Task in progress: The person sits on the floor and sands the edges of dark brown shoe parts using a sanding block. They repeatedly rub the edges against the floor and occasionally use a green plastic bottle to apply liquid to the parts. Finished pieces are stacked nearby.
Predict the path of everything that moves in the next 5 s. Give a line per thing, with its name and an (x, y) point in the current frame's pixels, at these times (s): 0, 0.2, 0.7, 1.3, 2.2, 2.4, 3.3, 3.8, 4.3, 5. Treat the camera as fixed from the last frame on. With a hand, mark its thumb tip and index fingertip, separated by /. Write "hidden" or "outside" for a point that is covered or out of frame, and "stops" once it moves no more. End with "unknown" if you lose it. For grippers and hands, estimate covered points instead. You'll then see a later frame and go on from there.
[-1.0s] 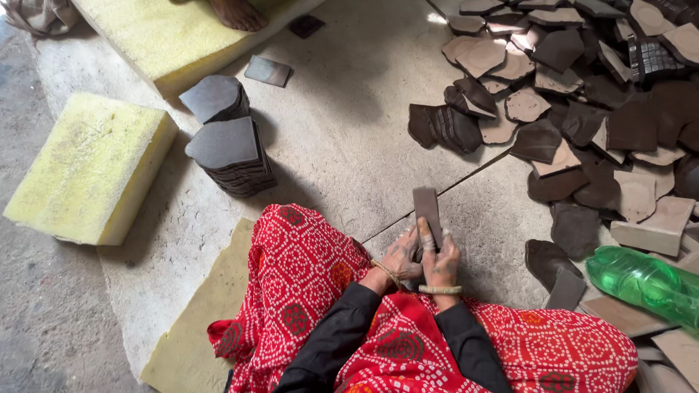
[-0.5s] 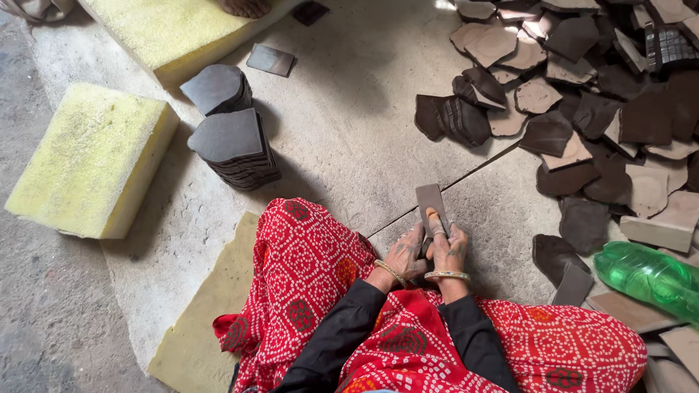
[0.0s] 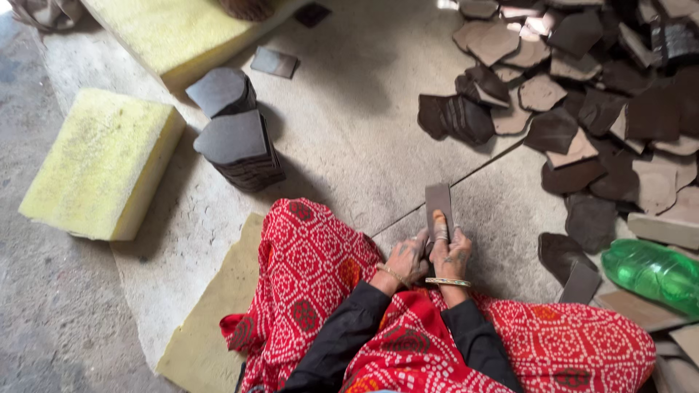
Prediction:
flat rectangular brown sanding block: (439, 212) (445, 214) (437, 214) (432, 222) (474, 223) (449, 230) (457, 228) (437, 224) (466, 223) (431, 219)
small bunch of dark brown flat pieces: (427, 255) (432, 252) (425, 250) (420, 258) (422, 245) (420, 249) (420, 247) (421, 257) (423, 241) (424, 250)
left hand: (424, 261)/(425, 231) (423, 267)/(426, 229) (421, 259)/(427, 233) (416, 269)/(420, 240) (425, 258)/(437, 235) (418, 256)/(427, 238) (422, 259)/(431, 246) (425, 265)/(431, 249) (430, 251)/(436, 234) (429, 252)/(431, 225)
right hand: (441, 226)/(440, 237) (448, 222)/(444, 235) (438, 221)/(440, 239) (431, 233)/(431, 246) (467, 237)/(463, 247) (451, 243)/(448, 248) (454, 248)/(452, 243) (438, 242)/(437, 240) (459, 239)/(456, 242) (440, 229)/(442, 219)

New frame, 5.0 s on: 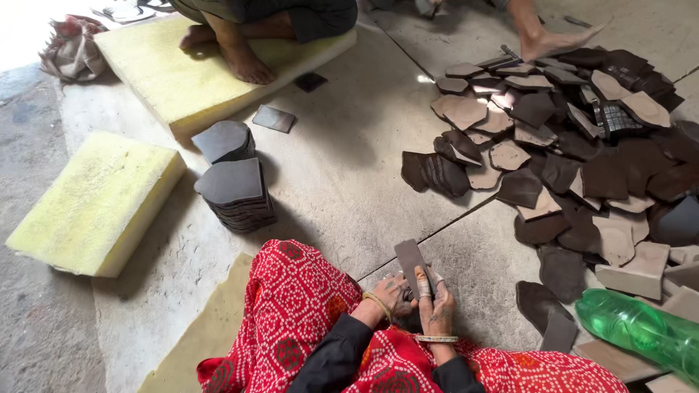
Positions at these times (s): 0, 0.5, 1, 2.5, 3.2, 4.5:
small bunch of dark brown flat pieces: (408, 299) (415, 297) (423, 295) (413, 297) (406, 302) (404, 297)
left hand: (413, 301)/(415, 274) (415, 301)/(417, 291) (421, 300)/(417, 285) (401, 311)/(418, 280) (403, 310)/(411, 288) (404, 307)/(412, 290)
right hand: (422, 277)/(424, 268) (429, 266)/(431, 259) (434, 260)/(430, 266) (433, 275)/(433, 272) (423, 280)/(430, 276) (418, 279)/(429, 273)

